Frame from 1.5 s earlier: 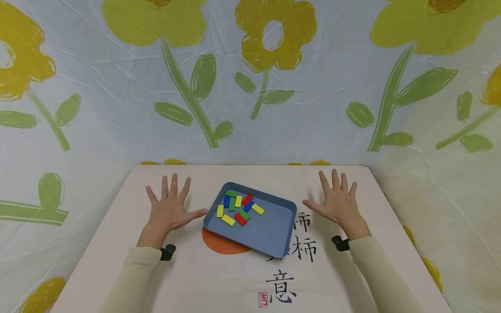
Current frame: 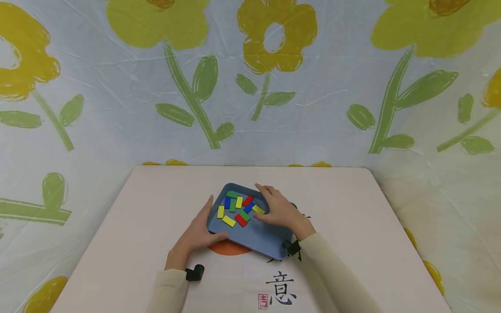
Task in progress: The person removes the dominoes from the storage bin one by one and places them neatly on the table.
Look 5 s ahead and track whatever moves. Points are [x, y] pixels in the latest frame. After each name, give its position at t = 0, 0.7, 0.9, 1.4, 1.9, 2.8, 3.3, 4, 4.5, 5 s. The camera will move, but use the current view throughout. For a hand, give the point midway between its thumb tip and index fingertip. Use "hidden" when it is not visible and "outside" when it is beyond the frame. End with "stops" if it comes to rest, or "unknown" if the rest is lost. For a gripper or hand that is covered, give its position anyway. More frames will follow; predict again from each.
green domino: [245, 215] [245, 215] [243, 215] [243, 216] [247, 213] [278, 203] [296, 201] [304, 207] stops
right hand: [255, 201] [243, 215] [242, 217] [243, 219] [248, 216] [280, 205] [298, 201] [307, 208] [306, 205] [283, 196]

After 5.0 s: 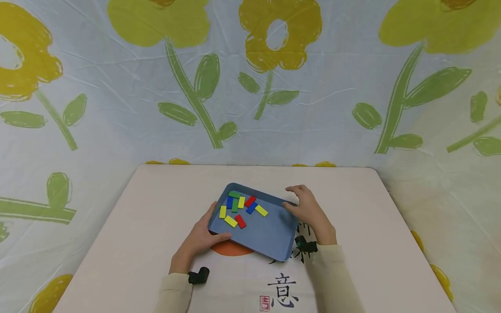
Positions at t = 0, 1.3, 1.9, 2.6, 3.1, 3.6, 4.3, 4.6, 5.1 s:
yellow domino: [261, 210] [261, 211] [264, 209] [294, 199] [311, 205] [314, 207] stops
right hand: [286, 197] [259, 214] [263, 212] [293, 201] [311, 207] [314, 210] [311, 204] [298, 197] [270, 199]

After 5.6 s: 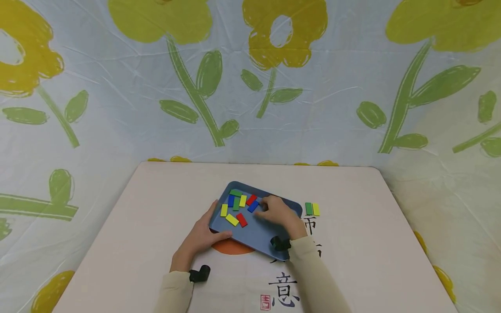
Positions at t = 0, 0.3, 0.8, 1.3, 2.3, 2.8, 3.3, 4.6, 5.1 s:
blue domino: [254, 206] [254, 205] [255, 205] [259, 204] [296, 193] [308, 199] [317, 203] [323, 208] [323, 207]
right hand: [257, 212] [255, 209] [253, 208] [258, 206] [296, 194] [308, 200] [317, 204] [324, 210] [324, 210]

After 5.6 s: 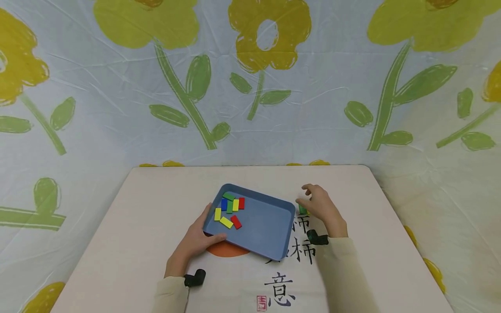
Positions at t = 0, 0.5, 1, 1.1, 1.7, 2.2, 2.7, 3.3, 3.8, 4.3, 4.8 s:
red domino: [236, 222] [236, 222] [236, 222] [236, 222] [235, 221] [234, 221] [241, 216] [281, 199] [315, 198] [321, 205] [321, 206]
right hand: [301, 195] [268, 195] [250, 205] [247, 209] [235, 221] [234, 225] [241, 218] [282, 201] [316, 201] [323, 208] [324, 209]

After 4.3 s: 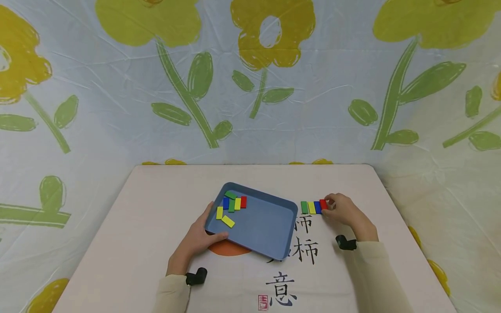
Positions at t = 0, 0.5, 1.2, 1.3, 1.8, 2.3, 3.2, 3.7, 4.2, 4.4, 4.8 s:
red domino: [244, 202] [244, 202] [244, 202] [244, 202] [244, 202] [243, 202] [250, 199] [261, 195] [289, 192] [300, 193] [324, 198]
right hand: [326, 208] [326, 209] [286, 194] [276, 195] [247, 205] [243, 204] [250, 202] [262, 198] [290, 195] [301, 196] [325, 201]

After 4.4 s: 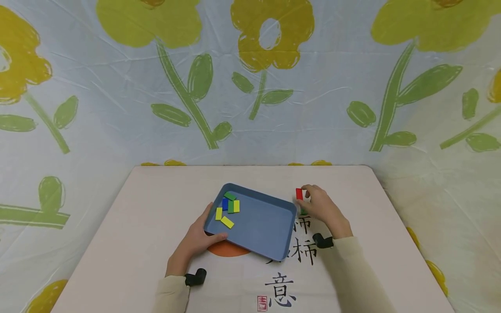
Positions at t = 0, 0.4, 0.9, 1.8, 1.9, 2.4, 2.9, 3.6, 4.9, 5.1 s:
red domino: [299, 194] [322, 199] [330, 205] stops
yellow domino: [236, 205] [236, 205] [236, 205] [236, 205] [236, 205] [236, 205] [236, 205] [236, 207] [279, 195] [293, 195]
right hand: [300, 197] [324, 201] [333, 208] [316, 198] [306, 197] [256, 202] [240, 209] [237, 208] [281, 198] [294, 197]

